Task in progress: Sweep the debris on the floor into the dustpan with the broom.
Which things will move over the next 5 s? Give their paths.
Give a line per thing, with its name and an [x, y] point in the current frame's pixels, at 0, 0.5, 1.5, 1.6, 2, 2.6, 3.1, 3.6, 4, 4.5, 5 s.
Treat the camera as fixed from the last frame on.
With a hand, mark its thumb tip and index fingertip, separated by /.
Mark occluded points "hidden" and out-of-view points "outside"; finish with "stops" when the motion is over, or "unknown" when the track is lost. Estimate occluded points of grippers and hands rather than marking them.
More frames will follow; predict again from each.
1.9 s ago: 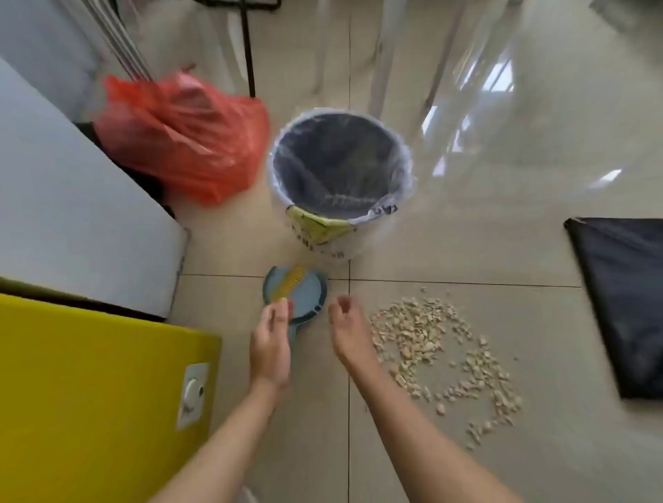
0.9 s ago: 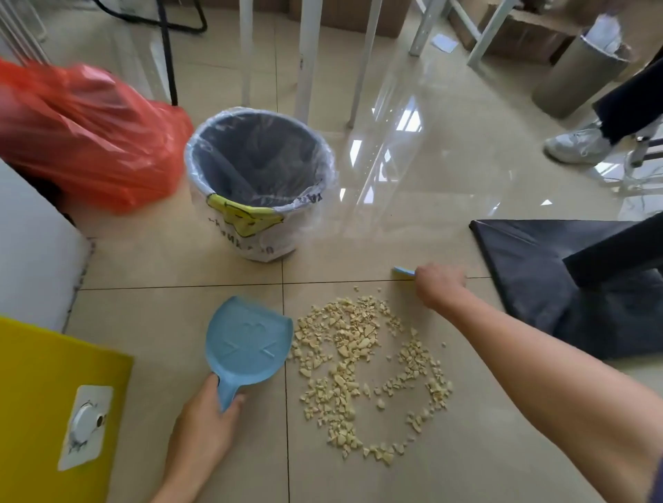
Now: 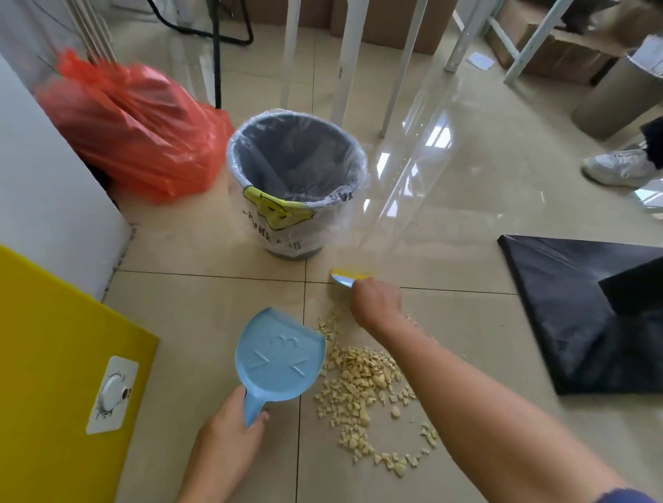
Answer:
blue plastic dustpan: [278, 359] [274, 358] [310, 372] [315, 372] [310, 376] [316, 380] [286, 390] [293, 385] [288, 372] [274, 372] [248, 344]
blue hand brush with yellow bristles: [349, 279] [406, 302] [484, 342] [457, 338] [428, 375] [432, 373] [512, 432] [411, 409] outside [379, 420] [295, 387]
pile of pale yellow debris: [365, 389] [365, 389] [365, 389] [365, 389] [402, 396] [385, 400] [374, 402] [370, 404] [366, 405] [353, 389] [373, 384]
left hand: [263, 411]/[262, 406] [257, 413]/[253, 412] [282, 430]/[285, 425] [286, 429]/[286, 428] [284, 434]/[282, 431] [286, 439]/[284, 438] [254, 446]/[255, 438] [263, 436]/[265, 429] [260, 419]/[263, 411] [259, 409]/[245, 415] [236, 392]/[223, 396]
right hand: [367, 295]/[361, 293] [427, 318]/[419, 309] [503, 361]/[499, 360] [470, 360]/[468, 358] [451, 399]/[446, 396] [445, 403]/[440, 398] [531, 469]/[524, 473] [423, 441]/[418, 451] outside [408, 409]/[409, 405] [312, 386]/[315, 407]

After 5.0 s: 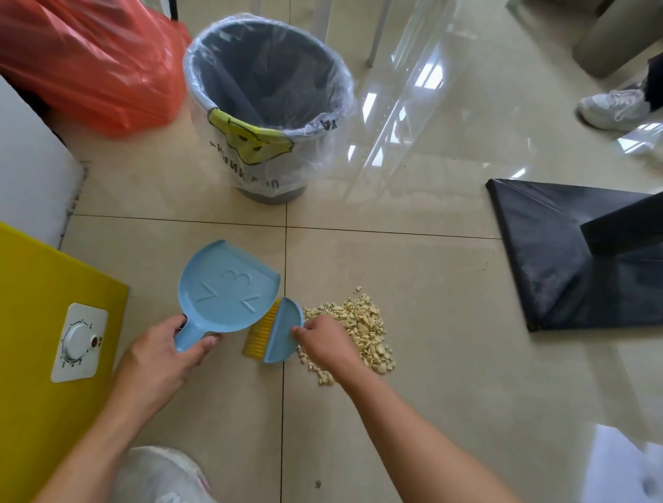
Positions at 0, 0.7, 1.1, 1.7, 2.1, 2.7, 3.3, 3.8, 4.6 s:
blue plastic dustpan: [226, 290] [236, 341] [233, 340] [247, 341] [206, 308] [242, 316] [294, 376] [330, 383] [318, 393]
blue hand brush with yellow bristles: [278, 331] [341, 380] [344, 348] [322, 317] [358, 309] [337, 302] [451, 341] [359, 356] [341, 363]
pile of pale yellow debris: [357, 330] [357, 330] [355, 307] [388, 349] [388, 349] [388, 349] [388, 349] [367, 323] [322, 386]
left hand: [215, 338]/[201, 342] [214, 374]/[196, 382] [211, 374]/[194, 382] [225, 374]/[209, 383] [196, 352]/[177, 365] [224, 354]/[204, 374] [271, 400]/[270, 389] [312, 409]/[306, 403] [298, 421]/[291, 419]
right hand: [295, 330]/[299, 350] [359, 377]/[384, 393] [365, 335]/[376, 340] [341, 314]/[351, 325] [377, 308]/[389, 317] [355, 303]/[360, 315] [468, 346]/[475, 355] [382, 375]/[376, 373] [361, 382]/[364, 396]

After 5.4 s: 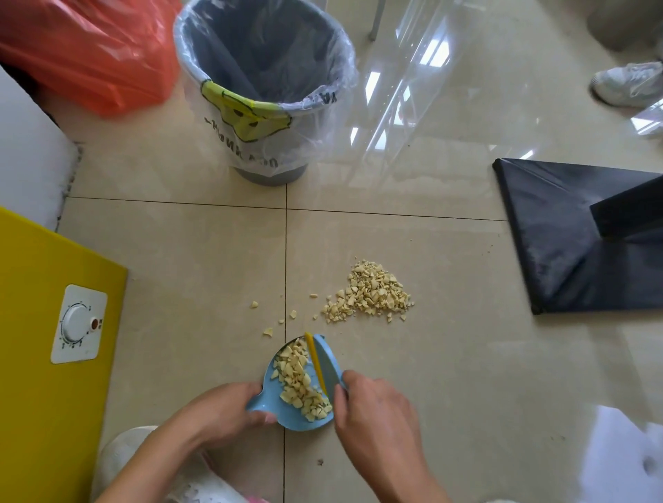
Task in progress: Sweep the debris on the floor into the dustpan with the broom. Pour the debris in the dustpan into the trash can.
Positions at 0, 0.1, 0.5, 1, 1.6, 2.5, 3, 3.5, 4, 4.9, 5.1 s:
blue plastic dustpan: [298, 385] [290, 385] [209, 316] [210, 316] [233, 329] [300, 363] [297, 371] [294, 287] [250, 40] [231, 62] [271, 49]
blue hand brush with yellow bristles: [324, 367] [339, 351] [291, 259] [320, 332] [326, 308] [315, 334] [324, 342] [347, 239] outside [320, 82] [334, 84]
pile of pale yellow debris: [298, 382] [290, 382] [209, 311] [208, 312] [233, 325] [301, 359] [299, 365] [290, 297] [250, 55] [256, 103] [380, 280]
left hand: [275, 415]/[272, 405] [263, 418]/[260, 411] [196, 365]/[180, 383] [194, 361]/[169, 383] [216, 370]/[198, 386] [285, 394]/[276, 403] [280, 403]/[270, 413] [275, 327]/[263, 336] [257, 80]/[244, 117] [226, 106]/[208, 117] [215, 78]/[222, 87]
right hand: [339, 375]/[349, 395] [357, 361]/[370, 384] [311, 273]/[300, 253] [349, 345]/[326, 333] [347, 331]/[330, 313] [333, 350]/[340, 364] [340, 362]/[337, 362] [384, 246]/[374, 254] [389, 19]/[364, 35] [357, 81]/[339, 83] [369, 84]/[350, 90]

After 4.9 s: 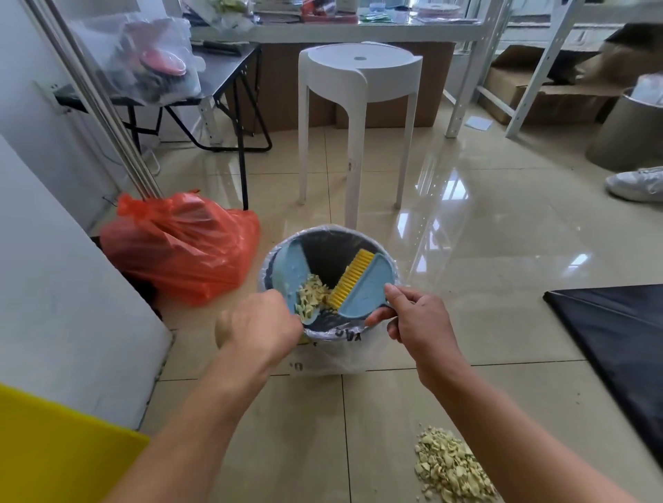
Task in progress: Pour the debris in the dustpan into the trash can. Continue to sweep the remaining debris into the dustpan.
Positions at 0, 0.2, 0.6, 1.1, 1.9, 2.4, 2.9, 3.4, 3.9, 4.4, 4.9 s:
blue plastic dustpan: [294, 280] [323, 268] [304, 240] [313, 275] [297, 253] [342, 471] outside outside outside outside outside
blue hand brush with yellow bristles: [363, 285] [374, 285] [362, 287] [367, 267] [415, 262] [479, 389] [441, 452] [435, 437] [514, 467] [433, 493] outside
pile of pale yellow debris: [312, 297] [454, 469] [454, 469] [454, 469] [454, 469] [454, 469] [432, 492] outside outside outside outside
left hand: [291, 312]/[277, 322] [284, 296]/[288, 298] [306, 277]/[297, 280] [311, 310]/[296, 325] [299, 293]/[291, 315] outside outside outside outside outside outside
right hand: [392, 282]/[378, 283] [403, 283]/[388, 286] [388, 280]/[375, 287] [392, 261]/[377, 275] [451, 270]/[440, 270] [501, 400]/[504, 408] outside/[457, 494] [455, 469]/[440, 443] [538, 501]/[530, 488] outside outside

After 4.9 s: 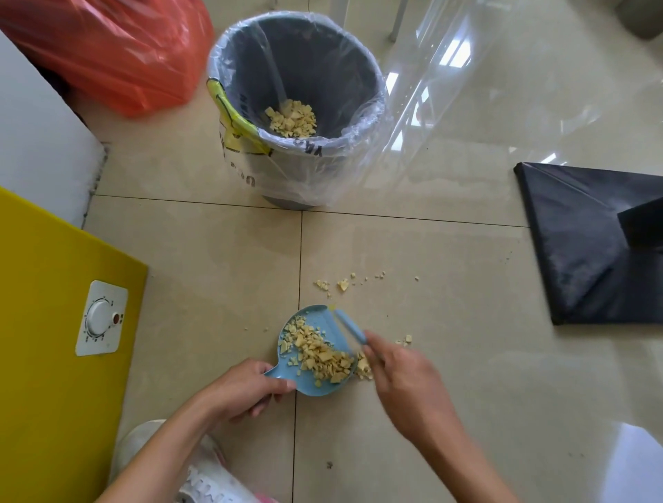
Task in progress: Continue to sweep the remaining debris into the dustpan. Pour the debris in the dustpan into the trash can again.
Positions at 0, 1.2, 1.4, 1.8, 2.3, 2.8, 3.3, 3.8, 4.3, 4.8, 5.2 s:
blue plastic dustpan: [315, 353] [312, 224] [276, 56] [294, 64] [266, 39] [226, 18] [264, 32] [271, 37] [246, 43] [252, 30] [244, 27]
blue hand brush with yellow bristles: [347, 328] [401, 208] [401, 46] [354, 98] [314, 48] [338, 89] [319, 70] [329, 63] [336, 56] [327, 84] [333, 82]
pile of pale yellow debris: [317, 352] [311, 218] [280, 57] [301, 106] [291, 115] stops
left hand: [294, 381]/[279, 393] [306, 283]/[279, 312] [294, 121]/[271, 161] [255, 109]/[260, 103] [286, 101]/[279, 129] [236, 71]/[234, 104] [263, 85]/[247, 96] [259, 87]/[243, 95] [241, 94]/[221, 110] [241, 78]/[231, 86] [234, 83]/[223, 102]
right hand: [366, 345]/[360, 331] [447, 224]/[450, 237] [449, 79]/[431, 95] [384, 99]/[370, 104] [362, 49]/[343, 54] [377, 80]/[369, 82] [351, 63]/[338, 66] [367, 48]/[352, 59] [384, 57]/[365, 68] [370, 84]/[367, 95] [380, 78]/[366, 91]

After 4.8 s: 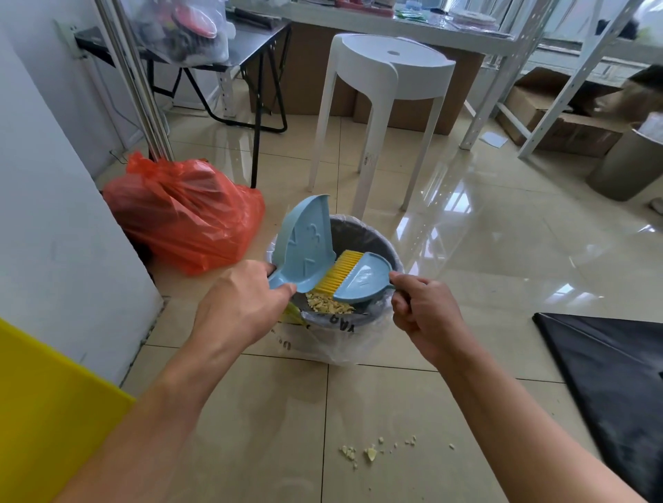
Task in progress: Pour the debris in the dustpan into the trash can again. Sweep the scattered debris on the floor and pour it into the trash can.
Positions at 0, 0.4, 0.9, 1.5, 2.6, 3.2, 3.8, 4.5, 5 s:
blue plastic dustpan: [304, 246] [298, 246] [192, 367] [196, 369] [243, 435] [309, 500] [303, 495] [288, 496] [236, 462]
blue hand brush with yellow bristles: [357, 277] [362, 278] outside [305, 477] outside outside [454, 472] outside [327, 478]
left hand: [293, 279]/[283, 280] [287, 282]/[276, 294] [192, 427]/[185, 460] [193, 432]/[184, 469] outside outside outside outside outside
right hand: [392, 276]/[390, 287] [400, 276]/[390, 286] [274, 498]/outside [329, 454]/[324, 459] [411, 482]/[407, 498] outside [461, 445]/[464, 465] outside outside/[334, 496]

